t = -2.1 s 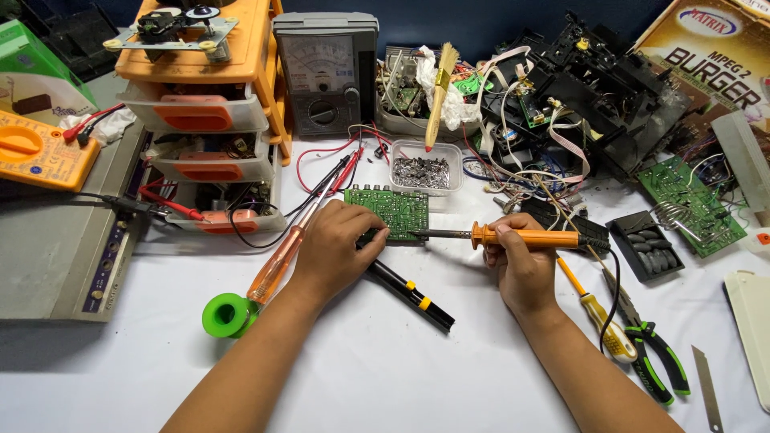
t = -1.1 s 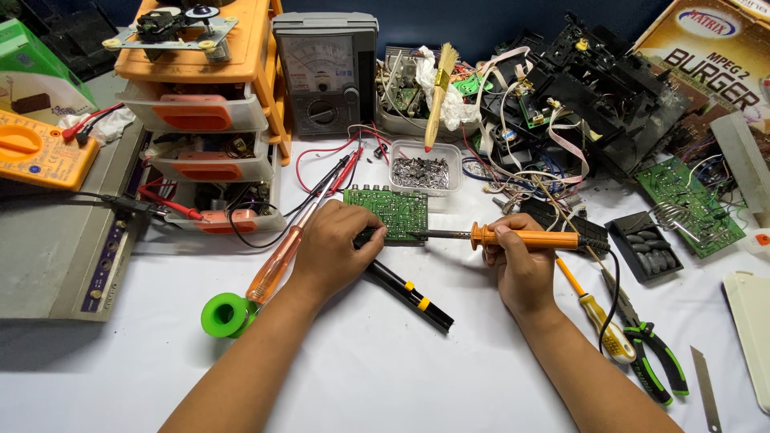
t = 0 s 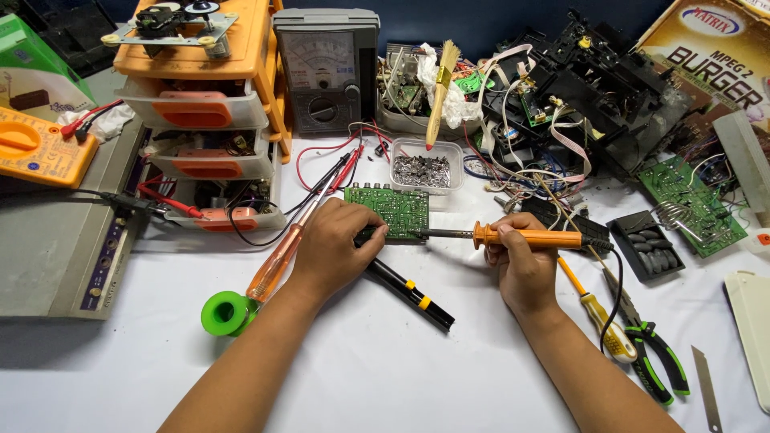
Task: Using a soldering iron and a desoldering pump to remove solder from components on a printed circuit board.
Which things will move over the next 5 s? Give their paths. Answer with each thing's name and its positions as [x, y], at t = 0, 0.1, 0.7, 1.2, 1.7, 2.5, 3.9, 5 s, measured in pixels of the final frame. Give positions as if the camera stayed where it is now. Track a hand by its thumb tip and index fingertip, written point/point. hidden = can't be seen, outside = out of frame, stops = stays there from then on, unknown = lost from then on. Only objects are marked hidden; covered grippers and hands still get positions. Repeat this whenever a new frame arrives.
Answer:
orange soldering iron: [502, 237] [501, 236] [501, 236] [501, 237] [501, 237] [501, 236] [512, 234] [519, 228]
left hand: [382, 227]/[380, 226] [382, 227]/[380, 226] [383, 228]/[380, 227] [383, 228]/[381, 227] [382, 227]/[381, 227] [383, 228]/[380, 227] [377, 255]/[373, 252] [395, 289]/[402, 276]
right hand: [502, 225]/[494, 229] [502, 226]/[493, 229] [501, 225]/[492, 228] [501, 225]/[492, 228] [500, 225]/[491, 228] [501, 225]/[492, 228] [513, 221]/[503, 223] [522, 216]/[512, 220]

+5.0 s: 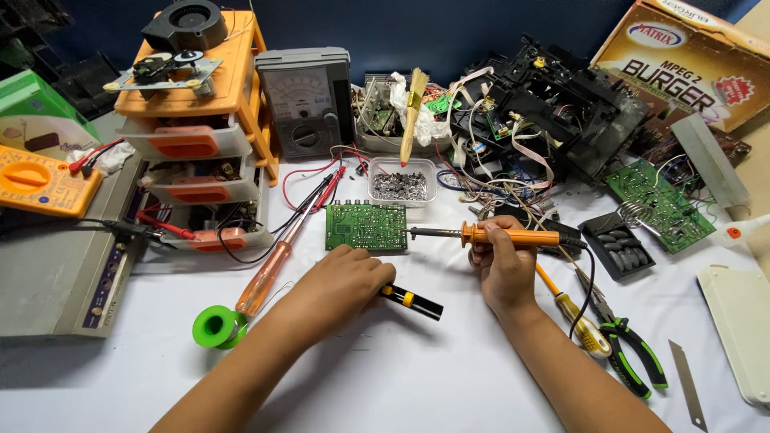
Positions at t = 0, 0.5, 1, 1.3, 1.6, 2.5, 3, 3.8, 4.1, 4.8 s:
orange soldering iron: [487, 235] [489, 234] [479, 241] [477, 241] stops
black and yellow desoldering pump: [395, 295] [289, 173] [308, 216] [318, 213] [311, 231] [311, 232] [315, 232] [318, 232] stops
left hand: [374, 298]/[381, 285] [306, 176]/[291, 147] [306, 217]/[305, 199] [323, 220]/[322, 196] [313, 240]/[315, 207] [318, 239]/[322, 220] [323, 239]/[327, 222] [327, 237]/[331, 222] [327, 238]/[330, 221] [334, 239]/[338, 218]
right hand: [488, 223]/[480, 227] [490, 222]/[480, 226] [477, 230]/[470, 232] [475, 231]/[468, 233] stops

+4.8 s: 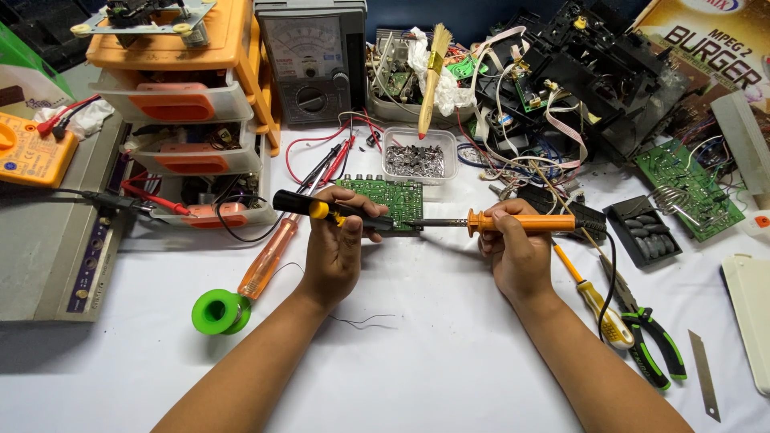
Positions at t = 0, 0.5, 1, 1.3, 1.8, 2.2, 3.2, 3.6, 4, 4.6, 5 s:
orange soldering iron: [496, 223] [495, 224] [496, 224] [495, 224] [496, 224] [495, 224] [505, 220] [513, 217] [524, 216] stops
black and yellow desoldering pump: [336, 213] [336, 215] [341, 222] [342, 224] [348, 228] [355, 233] [339, 223] [327, 136] [404, 86] [381, 82] [458, 294]
left hand: [351, 219]/[354, 195] [351, 220]/[353, 201] [359, 229]/[352, 193] [361, 233]/[355, 195] [367, 233]/[365, 219] [375, 240]/[370, 225] [355, 229]/[344, 203] [295, 126]/[332, 118] [375, 43]/[404, 86] [369, 69]/[385, 68] [459, 293]/[487, 292]
right hand: [497, 211]/[488, 215] [494, 213]/[487, 216] [494, 214]/[486, 216] [494, 214]/[486, 216] [494, 215]/[486, 216] [494, 214]/[486, 216] [506, 209]/[497, 211] [516, 205]/[506, 209] [529, 207]/[520, 210] stops

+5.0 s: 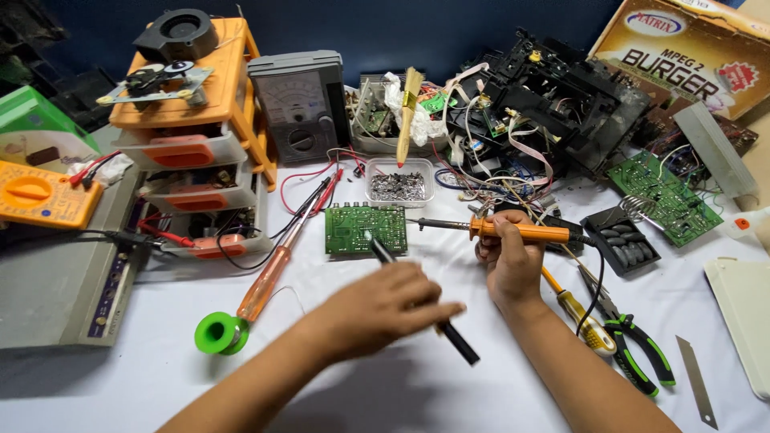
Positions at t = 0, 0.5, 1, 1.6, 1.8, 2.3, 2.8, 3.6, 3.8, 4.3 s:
orange soldering iron: [494, 229] [497, 228] [506, 215] [501, 194] [474, 205] [464, 220] [460, 229] [458, 232] [456, 233] [451, 234]
black and yellow desoldering pump: [421, 301] [396, 321] stops
small green circuit board: [366, 230] [366, 230] [366, 229] [363, 234] [367, 232] [388, 232] [382, 229] stops
left hand: [427, 302]/[452, 299] [406, 348]/[432, 315] [342, 237]/[319, 223] [332, 224]/[329, 216] [329, 225]/[334, 222] [346, 226]/[358, 216] [355, 232]/[352, 207] stops
right hand: [498, 218]/[491, 221] [501, 219]/[494, 222] [519, 206]/[506, 206] [494, 203]/[494, 187] [434, 255]/[465, 203] [419, 269]/[449, 226] [418, 277]/[444, 240] [419, 277]/[442, 242] stops

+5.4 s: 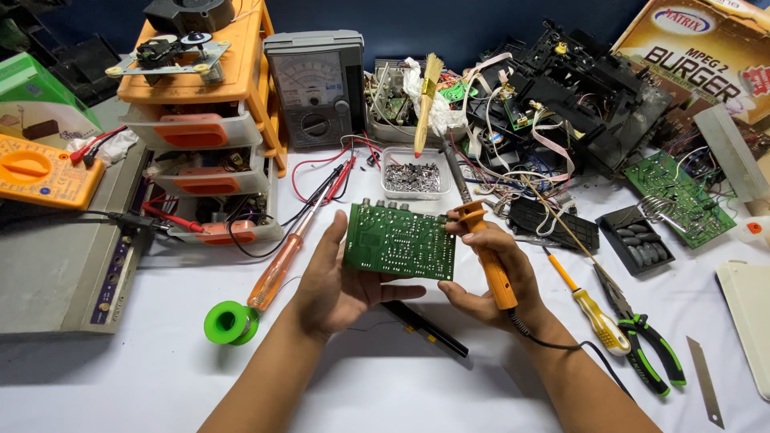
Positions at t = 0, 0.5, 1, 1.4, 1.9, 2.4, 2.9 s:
orange soldering iron: [479, 232] [483, 230] [519, 263] [502, 273] [498, 271] [498, 273] [504, 275]
small green circuit board: [399, 242] [394, 240] [349, 215] stops
left hand: [342, 211]/[402, 225] [359, 218]/[391, 219] [315, 207]/[343, 191] [317, 211]/[338, 193] [318, 211]/[339, 195] [318, 213]/[339, 195] [318, 217]/[331, 199]
right hand: [439, 283]/[465, 240] [453, 271]/[472, 236] [511, 275]/[511, 252] [497, 274]/[499, 265] [493, 274]/[495, 265] [492, 274]/[495, 265] [499, 274]/[500, 267]

